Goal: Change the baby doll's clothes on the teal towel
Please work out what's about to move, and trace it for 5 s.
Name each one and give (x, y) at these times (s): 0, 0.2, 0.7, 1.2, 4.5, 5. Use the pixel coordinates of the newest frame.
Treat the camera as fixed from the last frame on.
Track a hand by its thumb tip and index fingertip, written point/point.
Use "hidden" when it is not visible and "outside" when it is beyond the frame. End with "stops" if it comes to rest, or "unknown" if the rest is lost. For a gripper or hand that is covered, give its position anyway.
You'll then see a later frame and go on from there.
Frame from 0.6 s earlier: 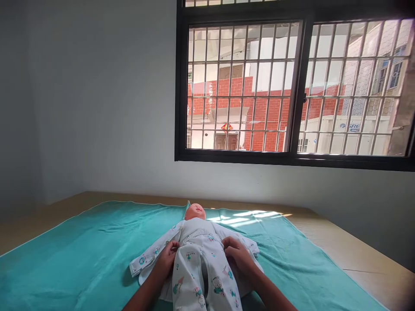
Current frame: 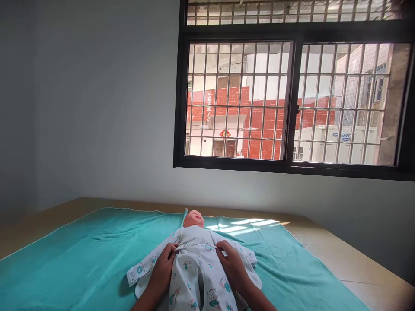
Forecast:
white patterned baby pants: (196, 270) (197, 263) (196, 262) (196, 261) (198, 265) (195, 263)
left hand: (179, 248)/(178, 254) (178, 244)/(173, 252) (179, 246)/(180, 248) (172, 233)/(175, 239) unknown
right hand: (217, 248)/(214, 250) (215, 239)/(214, 243) (210, 237)/(211, 242) (214, 234)/(215, 242) (217, 302)/(216, 309) (220, 298)/(217, 300)

